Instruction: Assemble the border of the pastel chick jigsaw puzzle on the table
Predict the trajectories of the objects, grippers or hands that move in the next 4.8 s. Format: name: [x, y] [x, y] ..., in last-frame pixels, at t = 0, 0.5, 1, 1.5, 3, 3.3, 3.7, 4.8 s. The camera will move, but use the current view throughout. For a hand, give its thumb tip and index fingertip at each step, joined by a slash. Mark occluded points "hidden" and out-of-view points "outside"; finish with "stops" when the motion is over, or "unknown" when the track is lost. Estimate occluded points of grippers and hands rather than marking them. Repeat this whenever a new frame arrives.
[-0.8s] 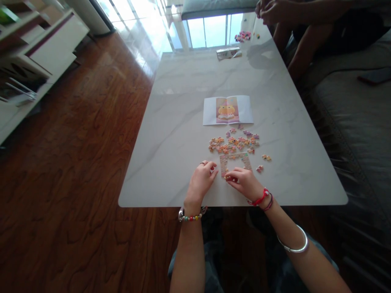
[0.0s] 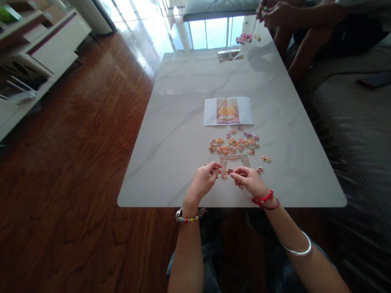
pink and orange jigsaw piece: [230, 172] [259, 154] [264, 149] hidden [265, 150] stops
red and cream jigsaw piece: hidden hidden hidden [250, 154] [225, 179] stops
left hand: [219, 171]/[223, 170] [213, 165]/[216, 165] [211, 158]/[214, 158] [212, 156]/[215, 155] [221, 178]/[226, 175] stops
right hand: [231, 174]/[233, 177] [259, 156]/[257, 160] [266, 149]/[268, 156] [252, 155]/[251, 155] [227, 179]/[228, 183] [227, 179]/[228, 182] [227, 177]/[230, 181] [228, 182]/[228, 182]

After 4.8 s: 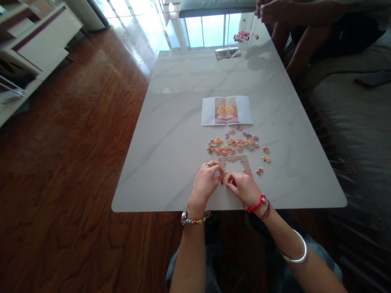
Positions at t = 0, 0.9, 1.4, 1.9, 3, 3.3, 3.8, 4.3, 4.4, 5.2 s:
left hand: [221, 177]/[225, 176] [220, 176]/[225, 175] [221, 146]/[222, 145] [214, 127]/[214, 124] [219, 177]/[216, 176] [218, 177]/[216, 175] [217, 175]/[216, 175] stops
right hand: [228, 183]/[228, 184] [226, 182]/[227, 182] [251, 139]/[249, 138] [248, 127]/[245, 129] [226, 181]/[225, 181] [225, 180]/[224, 182] [224, 180]/[222, 180] stops

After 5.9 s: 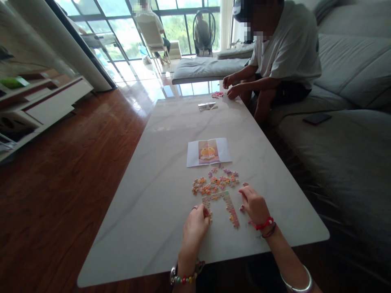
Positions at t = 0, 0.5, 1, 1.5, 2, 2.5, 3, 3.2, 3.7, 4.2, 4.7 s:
pink and orange jigsaw piece: [246, 185] [246, 185] [246, 192] [210, 223] [212, 228] [211, 225] [212, 226] [211, 231] [245, 202] [216, 227] [213, 229]
left hand: [205, 219]/[207, 218] [209, 217]/[209, 208] [209, 219]/[210, 208] [200, 220]/[205, 215] [208, 221]/[208, 218] stops
right hand: [243, 194]/[237, 195] [255, 187]/[253, 185] [249, 187]/[247, 187] [213, 223]/[210, 223] [213, 225]/[214, 229] [212, 224]/[215, 229] [213, 225]/[215, 230] [211, 230]/[215, 234] [246, 201]/[247, 201] [217, 228]/[215, 224] [215, 230]/[215, 228]

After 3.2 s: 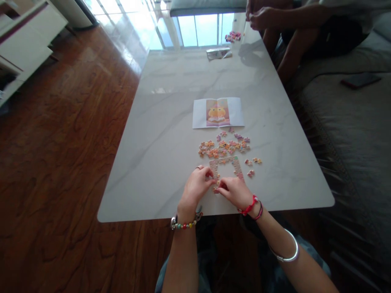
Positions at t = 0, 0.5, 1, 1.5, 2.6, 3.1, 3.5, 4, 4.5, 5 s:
pink and orange jigsaw piece: [217, 190] [255, 168] [223, 187] [220, 189] hidden [265, 174] stops
pink and purple jigsaw piece: [250, 173] [250, 173] [250, 173] [250, 173] [252, 175] [226, 188] [217, 186] [216, 182] [218, 185] [217, 186]
left hand: [214, 181]/[213, 179] [214, 179]/[213, 179] [212, 179]/[211, 180] [211, 178]/[212, 180] [211, 174]/[211, 176] [208, 174]/[209, 175] [209, 178]/[211, 177] [211, 179]/[211, 178] [213, 180]/[213, 178] [215, 181]/[213, 178]
right hand: [216, 189]/[220, 193] [257, 166]/[257, 166] [224, 188]/[221, 184] [222, 189]/[221, 188] [252, 176]/[251, 176] [229, 187]/[232, 186] [220, 186]/[217, 188] [220, 188]/[215, 183] [219, 184]/[222, 186] [220, 183]/[221, 187]

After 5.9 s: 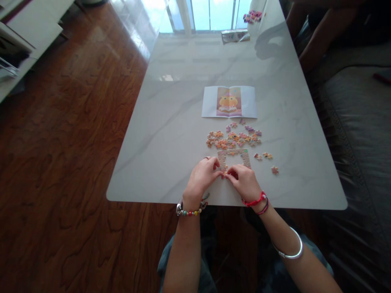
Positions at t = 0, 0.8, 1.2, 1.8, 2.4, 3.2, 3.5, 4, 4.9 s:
red and cream jigsaw piece: [257, 156] [257, 156] [257, 156] [226, 173] stops
pink and purple jigsaw piece: [223, 176] [222, 177] [264, 166] stops
left hand: [221, 174]/[219, 170] [221, 171]/[219, 169] [222, 169]/[219, 170] [218, 169]/[218, 170] [221, 172]/[218, 171] [221, 172]/[218, 170] [222, 172]/[219, 170] [222, 173]/[219, 171] [221, 170]/[224, 156]
right hand: [227, 175]/[227, 177] [226, 178]/[225, 179] [264, 160]/[266, 161] [234, 173]/[231, 175] [224, 176]/[224, 178] [225, 179]/[225, 179] [229, 174]/[225, 175] [270, 152]/[266, 150] [250, 167]/[244, 157]

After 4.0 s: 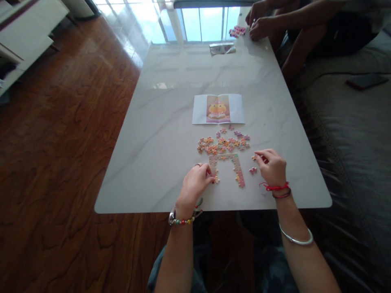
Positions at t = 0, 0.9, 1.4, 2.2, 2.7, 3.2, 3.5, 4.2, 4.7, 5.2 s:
pink and purple jigsaw piece: [253, 170] [253, 170] [253, 170] [222, 182] [216, 180] [218, 185] stops
left hand: [214, 179]/[211, 177] [213, 176]/[215, 161] [214, 172]/[213, 158] [210, 176]/[211, 172] [211, 180]/[215, 178] stops
right hand: [257, 156]/[254, 154] [240, 171]/[234, 162] [269, 154]/[266, 146] [228, 181]/[226, 183] [219, 181]/[213, 179] [219, 185]/[216, 182] [220, 187]/[221, 188] [216, 186]/[214, 185] [220, 185]/[219, 188] [221, 186]/[221, 188]

